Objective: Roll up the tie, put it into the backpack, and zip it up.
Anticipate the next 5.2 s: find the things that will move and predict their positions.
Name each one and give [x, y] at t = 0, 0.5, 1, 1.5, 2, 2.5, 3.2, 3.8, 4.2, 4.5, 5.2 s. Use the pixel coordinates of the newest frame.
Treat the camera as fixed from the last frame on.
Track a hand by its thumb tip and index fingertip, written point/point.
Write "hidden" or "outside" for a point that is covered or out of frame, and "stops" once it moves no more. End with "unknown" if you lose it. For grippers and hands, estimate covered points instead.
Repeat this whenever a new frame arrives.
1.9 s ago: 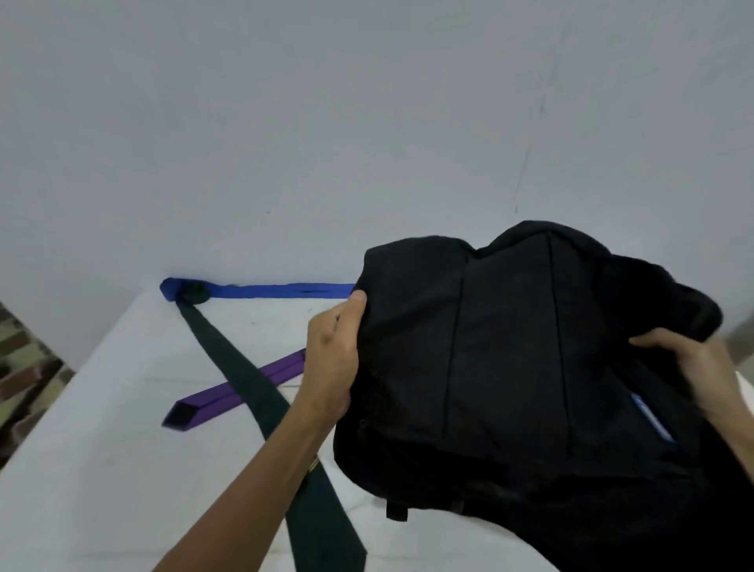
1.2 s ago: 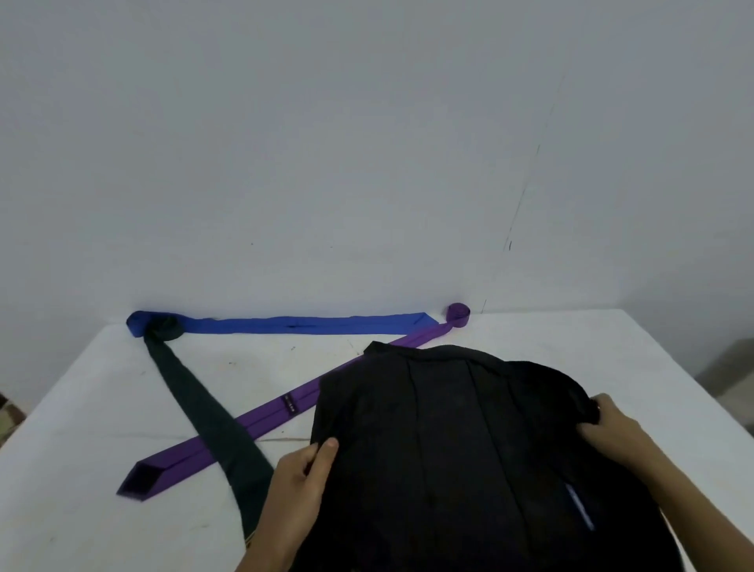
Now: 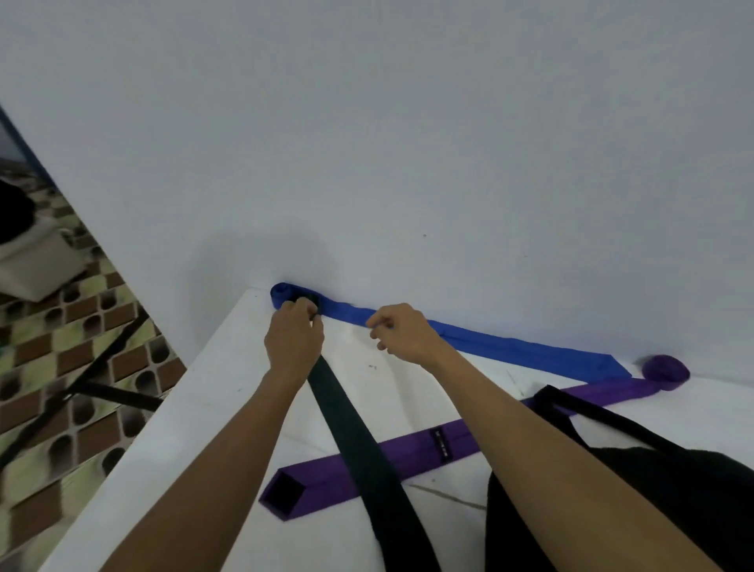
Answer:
dark green tie: [359, 448] [346, 421] [358, 403] [746, 411] hidden hidden hidden hidden hidden hidden hidden
left hand: [312, 313]/[310, 311] [307, 313]/[306, 310] [394, 306]/[386, 289] [578, 366]/[562, 327] outside outside outside outside outside outside/[736, 447] [727, 492]/[683, 397]
right hand: [381, 331]/[369, 330] [363, 331]/[355, 330] [414, 305]/[411, 306] [592, 355]/[584, 350] outside outside outside outside outside outside [734, 475]/[732, 434]

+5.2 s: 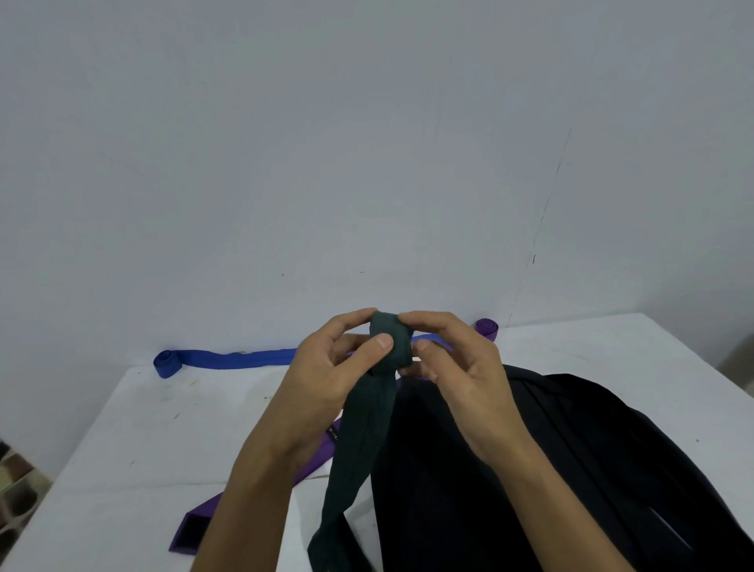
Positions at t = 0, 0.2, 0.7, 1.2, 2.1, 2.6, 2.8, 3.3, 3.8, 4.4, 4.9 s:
dark green tie: [384, 366] [380, 358] [384, 365] [381, 374] [376, 377] [386, 390] [387, 390] [377, 391] stops
left hand: [386, 340]/[384, 310] [386, 340]/[378, 307] [385, 351]/[384, 318] [360, 325]/[379, 332] [380, 357]/[379, 323] [371, 347]/[385, 340] [379, 359]/[380, 335] [376, 370]/[370, 324] [363, 338]/[385, 348] [379, 362]/[369, 314] [372, 349]/[373, 332]
right hand: [415, 341]/[401, 319] [411, 337]/[406, 339] [400, 334]/[405, 320] [395, 346]/[393, 331] [384, 368]/[383, 344] [394, 359]/[400, 353] [404, 358]/[398, 351] [385, 373]/[382, 347] [396, 360]/[396, 345] [390, 366]/[388, 339] [393, 352]/[391, 332]

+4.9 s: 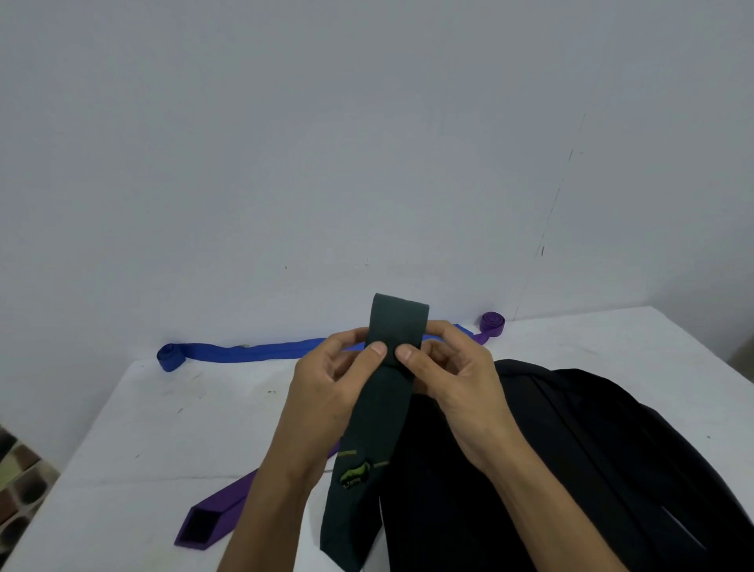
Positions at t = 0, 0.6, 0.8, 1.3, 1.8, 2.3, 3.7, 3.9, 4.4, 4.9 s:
dark green tie: [388, 383] [382, 386] [382, 385] [381, 392] [378, 396] [376, 396] [381, 419] [381, 416] [395, 397] [413, 389]
left hand: [380, 345]/[380, 327] [379, 335]/[383, 331] [380, 349]/[375, 321] [387, 355]/[374, 312] [377, 340]/[392, 351] [383, 373]/[374, 329] [374, 345]/[383, 347] [389, 370]/[383, 337] [400, 388]/[387, 337] [415, 389]/[403, 350]
right hand: [402, 348]/[399, 327] [402, 355]/[393, 336] [422, 347]/[395, 330] [392, 363]/[387, 340] [395, 369]/[392, 349] [401, 364]/[395, 346] [401, 378]/[394, 361] [425, 375]/[402, 356] [409, 384]/[404, 360] [446, 390]/[425, 370]

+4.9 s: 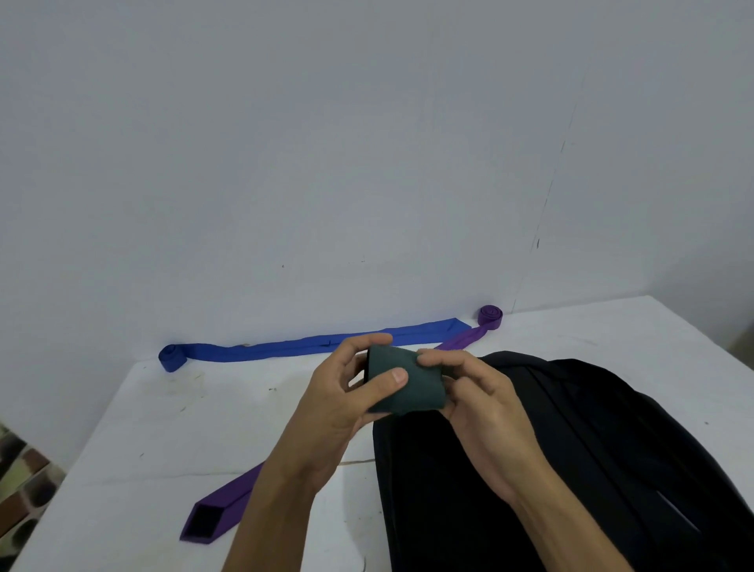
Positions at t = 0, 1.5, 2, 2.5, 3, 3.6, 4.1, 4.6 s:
black backpack: [554, 462] [534, 480] [522, 480] [488, 450] stops
dark green tie: [405, 381] outside hidden hidden hidden hidden hidden hidden
purple tie: [236, 495] [236, 495] [236, 495] [236, 495] [236, 495] [462, 327] [488, 301] [460, 258]
left hand: [406, 381]/[395, 343] [592, 466]/[597, 463] [633, 512]/[643, 509] [583, 450]/[583, 450] [509, 336]/[509, 340] [435, 354]/[430, 349] [455, 353]/[445, 350] [471, 228]/[459, 213]
right hand: [438, 382]/[417, 362] outside unknown

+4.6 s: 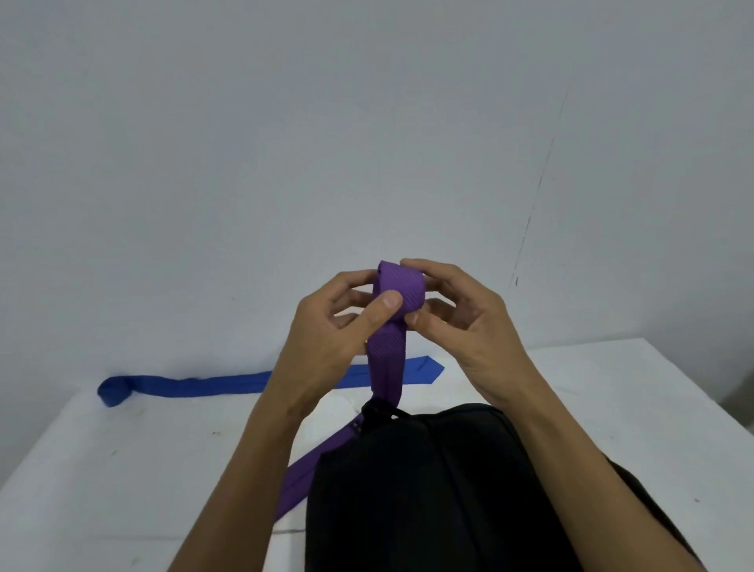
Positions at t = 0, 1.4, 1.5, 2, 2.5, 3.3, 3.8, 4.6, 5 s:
purple tie: [391, 324] [424, 362] [434, 361] [461, 359] [452, 351] [450, 356] [441, 353] [441, 356] [434, 359]
left hand: [394, 296]/[390, 272] [426, 362]/[423, 312] [443, 364]/[433, 310] [473, 373]/[482, 320] [442, 307]/[467, 325] [460, 369]/[450, 307] [433, 320]/[450, 336] [446, 360]/[442, 301] [422, 320]/[448, 337]
right hand: [406, 314]/[400, 266] [435, 379]/[441, 330] [455, 380]/[454, 324] [496, 331]/[476, 315] [461, 367]/[468, 314] [470, 331]/[458, 316] [445, 368]/[458, 321] [463, 326]/[449, 311] [445, 371]/[449, 324]

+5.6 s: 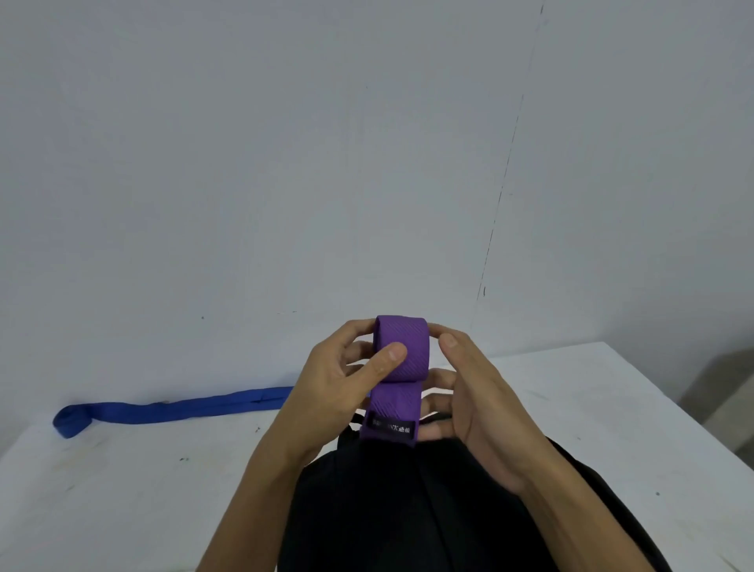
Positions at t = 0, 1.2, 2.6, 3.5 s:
purple tie: [398, 369] [407, 371] [405, 387] [418, 385]
left hand: [399, 348]/[397, 322] [401, 349]/[402, 326] [395, 348]/[387, 315] [423, 419]/[412, 356]
right hand: [439, 340]/[410, 329] [411, 384]/[412, 318] [418, 378]/[414, 323] [445, 371]/[426, 353]

